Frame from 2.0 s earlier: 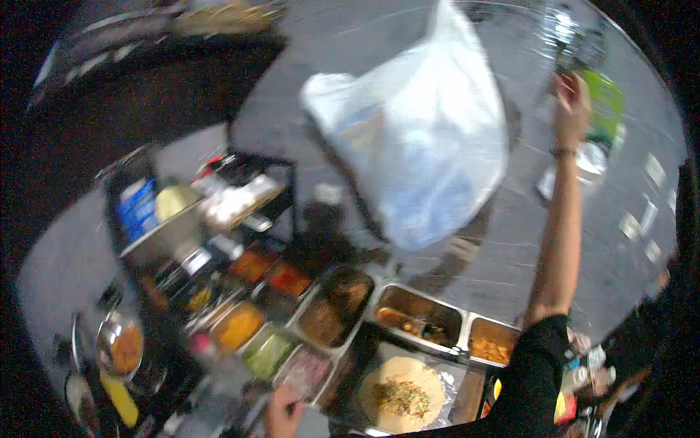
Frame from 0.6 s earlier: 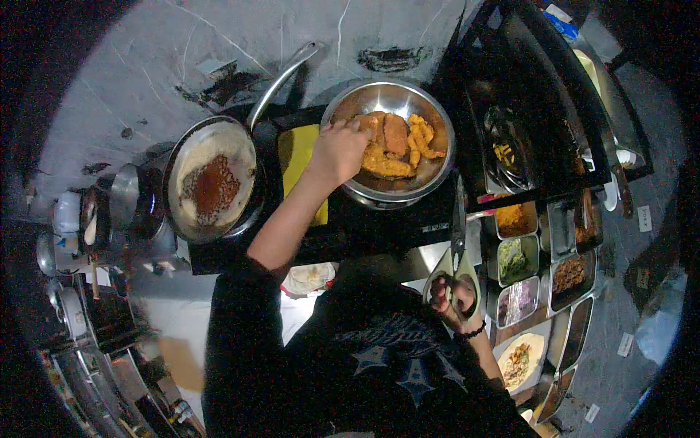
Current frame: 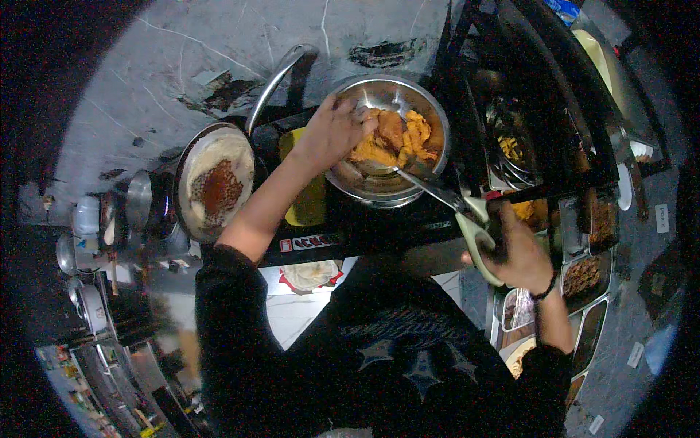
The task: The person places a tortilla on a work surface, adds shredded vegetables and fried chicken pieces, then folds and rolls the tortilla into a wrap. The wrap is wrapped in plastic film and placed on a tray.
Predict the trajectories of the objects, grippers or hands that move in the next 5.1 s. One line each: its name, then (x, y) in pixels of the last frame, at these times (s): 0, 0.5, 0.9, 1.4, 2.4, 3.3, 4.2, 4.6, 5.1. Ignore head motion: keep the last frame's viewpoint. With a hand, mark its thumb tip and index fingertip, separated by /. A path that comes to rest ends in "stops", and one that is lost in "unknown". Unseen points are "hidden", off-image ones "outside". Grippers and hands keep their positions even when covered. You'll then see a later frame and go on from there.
kitchen scissors with pale green handles: (462, 207) (432, 145) (438, 211) (469, 322) (449, 422) (509, 423) (526, 418) (529, 407) (528, 408)
breaded fried chicken strip: (373, 152) (366, 122) (346, 92) (550, 328) (532, 411) (549, 405) stops
left hand: (358, 129)/(368, 121) (353, 114)/(366, 106) (329, 102)/(350, 69) (467, 258)/(513, 234) (522, 388)/(537, 391) (514, 350)/(524, 348) (518, 371)/(530, 367) (508, 367)/(521, 362) (506, 362)/(519, 356)
right hand: (466, 256)/(489, 202) (455, 180)/(469, 132) (427, 257)/(450, 217) (441, 335)/(454, 325) (444, 414)/(443, 420) (499, 432)/(511, 432) (515, 434)/(530, 426) (522, 420)/(533, 410) (527, 415)/(527, 418)

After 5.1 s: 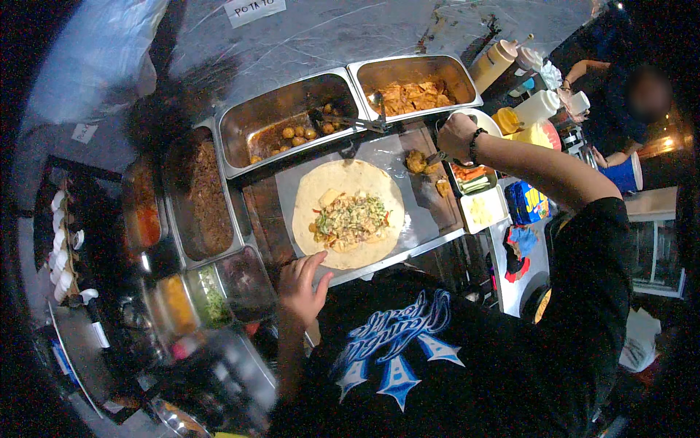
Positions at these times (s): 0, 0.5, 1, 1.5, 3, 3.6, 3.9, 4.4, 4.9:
kitchen scissors with pale green handles: (440, 157) (450, 149) (446, 154) (449, 150) (439, 219) (448, 130) (451, 147) (464, 159) outside
left hand: (330, 276)/(322, 255) (331, 270)/(325, 247) (326, 273)/(320, 252) (306, 272)/(301, 251) (350, 262)/(348, 241) (355, 271)/(351, 250) (350, 271)/(344, 251) (357, 267)/(352, 247) (336, 230)/(327, 208)
right hand: (456, 149)/(461, 146) (480, 156)/(475, 125) (458, 157)/(464, 140) (460, 156)/(463, 143) (449, 239)/(457, 232) (459, 132)/(461, 121) (465, 142)/(470, 140) (493, 162)/(497, 156) unknown

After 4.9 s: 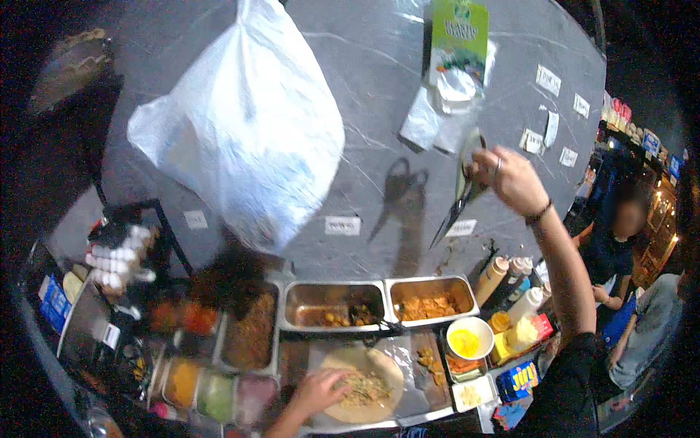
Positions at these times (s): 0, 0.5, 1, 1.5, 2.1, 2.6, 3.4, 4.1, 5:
kitchen scissors with pale green handles: (464, 195) (409, 25) (398, 27) hidden hidden hidden hidden hidden hidden
fried chicken chunk: (426, 339) (426, 339) (426, 339) (426, 339) (421, 345) (417, 348) (426, 348) (363, 387) (362, 388)
left hand: (350, 389)/(347, 373) (306, 393)/(307, 382) (307, 399)/(309, 386) (307, 402)/(307, 391) (336, 404)/(331, 392) (334, 409)/(328, 398) (323, 392)/(324, 380) (348, 395)/(352, 388) (360, 392)/(362, 384)
right hand: (476, 173)/(477, 157) (423, 4)/(410, 1) outside (451, 171)/(438, 157) (422, 357)/(420, 345) (421, 346)/(419, 341) (421, 356)/(427, 344) (366, 396)/(368, 382) (429, 370)/(434, 358)

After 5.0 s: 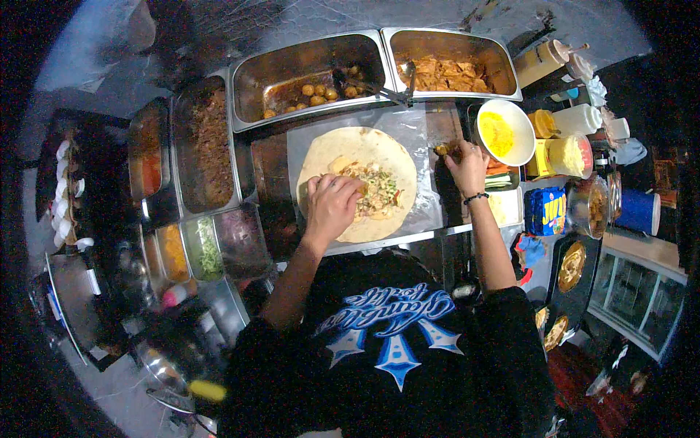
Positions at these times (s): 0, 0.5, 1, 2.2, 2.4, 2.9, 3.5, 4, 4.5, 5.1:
fried chicken chunk: (443, 150) (431, 137) (434, 137) (375, 183) stops
fried chicken chunk: (457, 161) (457, 161) (457, 161) (457, 161) (457, 161) (457, 161) (391, 174) (329, 188) (342, 193) (349, 184)
fried chicken chunk: (462, 178) (462, 178) (462, 178) (462, 178) (462, 178) (462, 178) (460, 180) (401, 186) (388, 187) hidden
left hand: (358, 196)/(360, 184) (356, 198)/(358, 183) (358, 197)/(359, 181) (359, 195)/(358, 182) (358, 195)/(359, 182) (422, 177)/(426, 166) (452, 168)/(452, 149) (327, 203)/(327, 177) (343, 203)/(342, 183) (353, 203)/(360, 184)
right hand: (449, 160)/(455, 145) (432, 145)/(434, 133) (432, 147)/(436, 130) (377, 196)/(377, 181) (375, 195)/(375, 185) (453, 204)/(458, 198) (451, 186)/(464, 179) (406, 196)/(404, 177) (396, 195)/(398, 182) (389, 194)/(386, 182)

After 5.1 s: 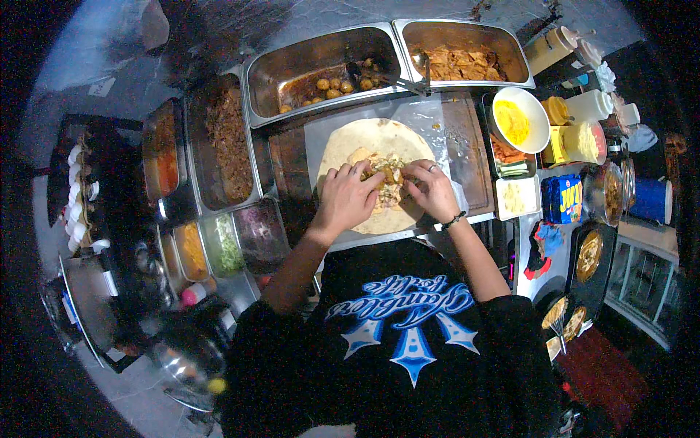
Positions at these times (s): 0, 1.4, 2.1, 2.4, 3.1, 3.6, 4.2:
fried chicken chunk: (370, 175) hidden (360, 192) (355, 187) stops
left hand: (374, 194)/(381, 175) (346, 206)/(346, 185) (356, 199)/(358, 177) (349, 196)/(347, 181) (358, 186)/(358, 178) (337, 189)/(327, 180) (326, 191)/(317, 182)
right hand: (409, 185)/(405, 172) (384, 197)/(374, 178) (401, 189)/(389, 175) (419, 175)/(411, 162) (385, 186)/(373, 178) (427, 157)/(423, 147) (437, 170)/(437, 162)

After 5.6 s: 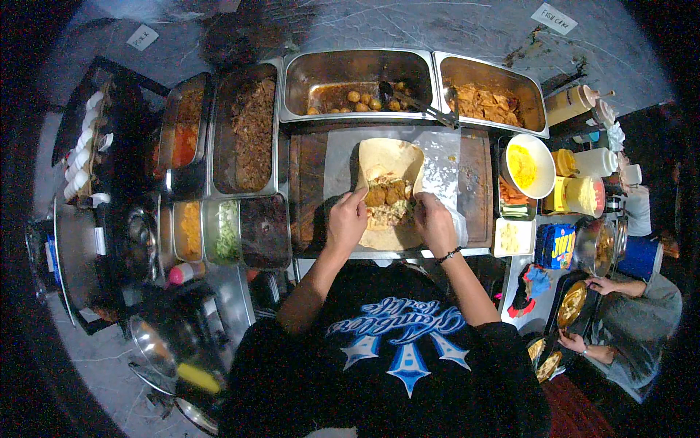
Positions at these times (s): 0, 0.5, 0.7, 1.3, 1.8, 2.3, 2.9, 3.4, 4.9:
fried chicken chunk: (376, 197) (378, 194) (377, 195) (376, 195) (378, 194) (381, 192) (383, 191) (383, 190) (389, 189)
left hand: (361, 201)/(364, 188) (367, 203)/(370, 188) (363, 204)/(367, 189) (362, 200)/(363, 182) (360, 200)/(357, 175) (387, 205)/(369, 175) (402, 205)/(379, 175) (372, 202)/(374, 181) (374, 187)/(374, 168)
right hand: (419, 213)/(418, 198) (414, 209)/(415, 199) (419, 200)/(419, 194) (418, 197)/(421, 183) (413, 199)/(423, 172) (403, 201)/(416, 173) unknown

